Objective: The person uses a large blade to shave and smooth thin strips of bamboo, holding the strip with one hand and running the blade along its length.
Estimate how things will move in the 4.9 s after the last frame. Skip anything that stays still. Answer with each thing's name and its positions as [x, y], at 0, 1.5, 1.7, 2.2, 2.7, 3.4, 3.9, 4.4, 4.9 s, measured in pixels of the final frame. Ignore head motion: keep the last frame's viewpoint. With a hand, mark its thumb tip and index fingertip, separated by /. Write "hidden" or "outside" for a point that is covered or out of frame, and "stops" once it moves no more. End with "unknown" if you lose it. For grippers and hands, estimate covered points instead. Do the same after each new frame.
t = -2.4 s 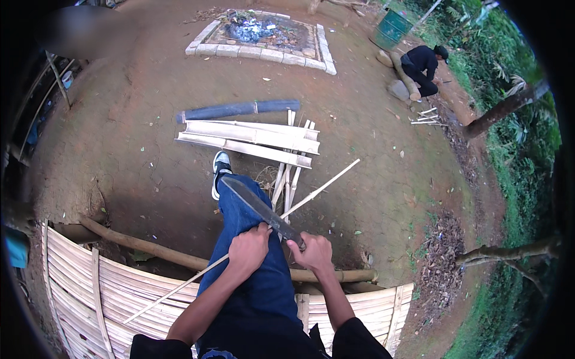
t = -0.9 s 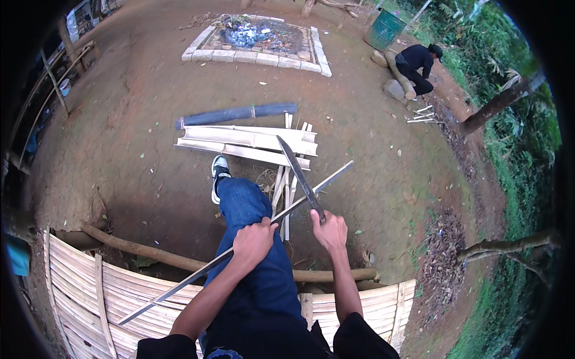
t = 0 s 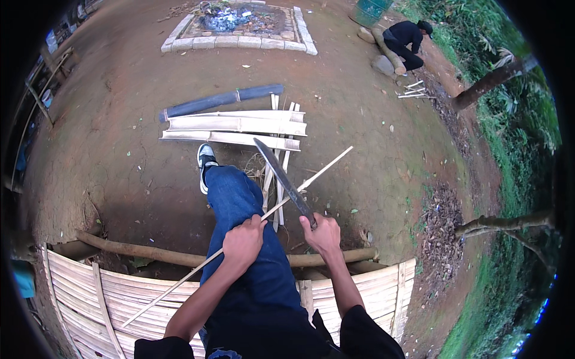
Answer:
large machete: [287, 186] [281, 195] [288, 193] [271, 199] [265, 206] [328, 176] [337, 177] [299, 194] [272, 208]
long thin bamboo strip: [252, 227] [260, 212] [258, 219] [256, 222] [253, 228] [257, 228] [261, 224] [261, 220] [260, 225]
left hand: [265, 222]/[255, 227] [257, 221]/[247, 225] [256, 224]/[251, 219] [257, 227]/[256, 216] [261, 228]/[255, 217] [263, 230]/[258, 220] [263, 229]/[258, 219] stops
right hand: [299, 219]/[313, 222] [306, 217]/[321, 216] [308, 217]/[324, 215] [290, 223]/[307, 221] [290, 225]/[306, 226] [328, 206]/[338, 215] [338, 209]/[345, 217] [317, 214]/[330, 217] [295, 234]/[309, 235]

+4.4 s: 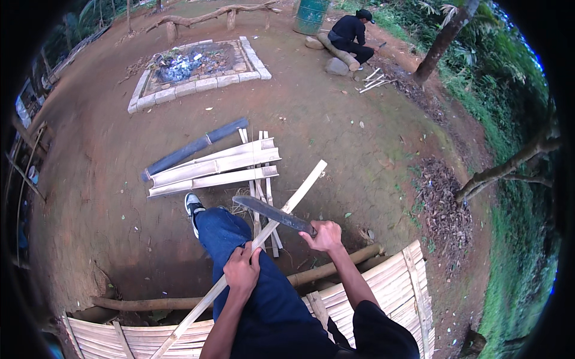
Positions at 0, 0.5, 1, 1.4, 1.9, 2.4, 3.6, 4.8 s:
large machete: [280, 216] [258, 236] [269, 216] [277, 215] [266, 224] [258, 242] [295, 195] [272, 224]
right hand: [302, 230]/[316, 229] [285, 254]/[300, 251] [292, 243]/[305, 244] [295, 240]/[310, 239] [287, 246]/[304, 243] [285, 252]/[304, 249] [310, 222]/[324, 226] [300, 244]/[314, 244]

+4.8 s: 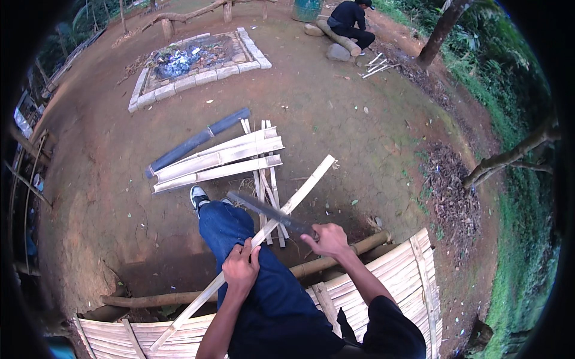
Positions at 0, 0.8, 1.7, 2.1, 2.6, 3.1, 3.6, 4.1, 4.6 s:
large machete: [275, 215] [289, 193] [298, 188] [286, 198] [296, 196] [289, 198] [272, 219] [350, 183] [350, 192]
right hand: [303, 234]/[318, 233] [306, 221]/[320, 223] [309, 218]/[321, 219] [305, 225]/[320, 222] [311, 222]/[325, 224] [308, 223]/[323, 222] [301, 231]/[318, 225] [349, 196]/[349, 212] [342, 218]/[335, 232]

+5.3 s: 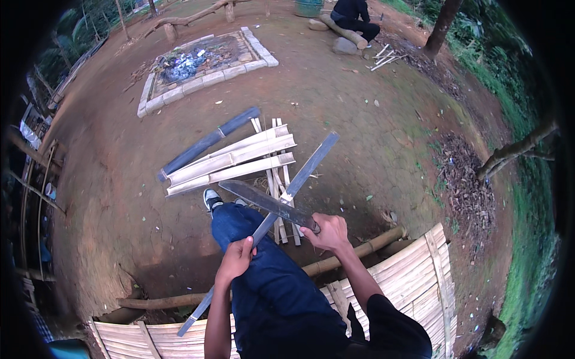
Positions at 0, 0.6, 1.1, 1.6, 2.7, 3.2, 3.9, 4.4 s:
large machete: [274, 206] [274, 215] [287, 225] [385, 183] [324, 197] [269, 225] [259, 179] [236, 222]
long thin bamboo strip: [259, 234] [260, 248] [261, 259] [261, 263] [195, 263] [161, 230] [93, 220] [161, 226]
left hand: [250, 237]/[252, 255] [261, 247]/[256, 255] [269, 256]/[259, 258] [269, 262]/[260, 262] [277, 274]/[264, 271] [266, 266]/[254, 257] [147, 255]/[158, 243] [170, 249]/[183, 254]
right hand: [301, 230]/[316, 226] [300, 236]/[317, 232] [315, 246]/[330, 241] [387, 198]/[397, 210] [316, 258]/[329, 246] [296, 272]/[307, 262] [260, 258]/[273, 253] [266, 262]/[277, 259]

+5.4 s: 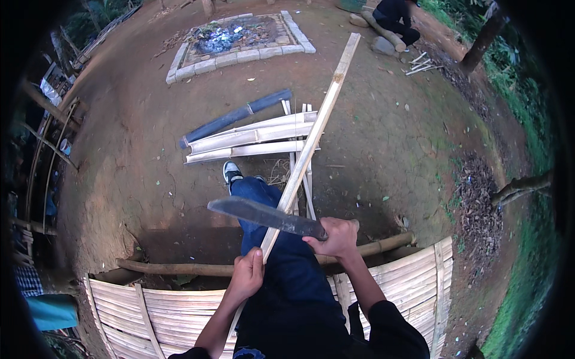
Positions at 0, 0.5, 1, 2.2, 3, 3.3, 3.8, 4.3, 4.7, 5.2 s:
large machete: [274, 220] [251, 258] [266, 254] [264, 269] [273, 243] [264, 244] [256, 255] [246, 264] [243, 272] [251, 263]
long thin bamboo strip: [297, 175] [321, 170] [343, 178] [328, 182] [306, 189] [322, 195] [305, 193] [310, 198] [316, 201] [315, 197]
left hand: [260, 251]/[261, 265] [267, 256]/[266, 269] [267, 266]/[265, 278] [271, 276]/[274, 272] [270, 272]/[268, 274] [277, 275]/[275, 275] [270, 266]/[268, 263] [271, 268]/[275, 259] [281, 273]/[280, 263] [274, 267]/[275, 259]
right hand: [305, 235]/[328, 230] [287, 265]/[312, 252] [304, 254]/[329, 242] [297, 275]/[318, 259] [305, 254]/[328, 243] [296, 261]/[318, 249] [285, 264]/[301, 246] [276, 275]/[299, 260] [273, 282]/[297, 266] [281, 275]/[309, 261]

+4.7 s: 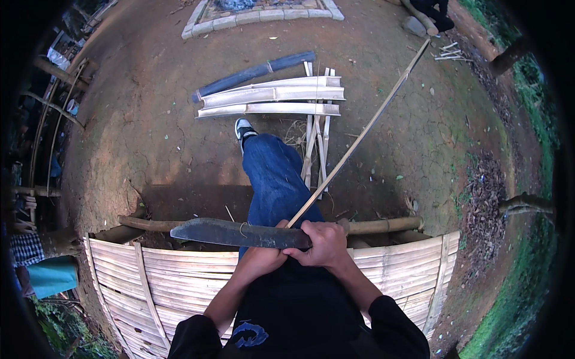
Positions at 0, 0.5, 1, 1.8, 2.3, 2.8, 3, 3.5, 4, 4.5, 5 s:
large machete: [249, 236] [259, 227] [387, 146] [250, 227] [258, 228] [257, 234] [321, 149] [354, 130] [373, 124] [364, 126] [264, 220]
long thin bamboo strip: [338, 168] [337, 163] [312, 148] [335, 159] [332, 165] [345, 163] [331, 163] [341, 157] [341, 164] [333, 179] [335, 154]
left hand: [290, 241]/[290, 230] [283, 234]/[285, 225] [268, 235]/[264, 239] [287, 234]/[288, 228] [290, 231]/[287, 228] [289, 238]/[286, 231] [280, 242]/[274, 244] [277, 245]/[270, 247] [274, 252]/[265, 255] [272, 257]/[262, 259] [281, 235]/[275, 232]
right hand: [281, 251]/[308, 235] [290, 244]/[322, 232] [389, 177]/[395, 189] [285, 238]/[313, 229] [292, 242]/[317, 234] [294, 240]/[322, 227] [326, 197]/[345, 201] [354, 176]/[363, 186] [370, 166]/[376, 176] [370, 163]/[381, 173] [289, 243]/[313, 231]

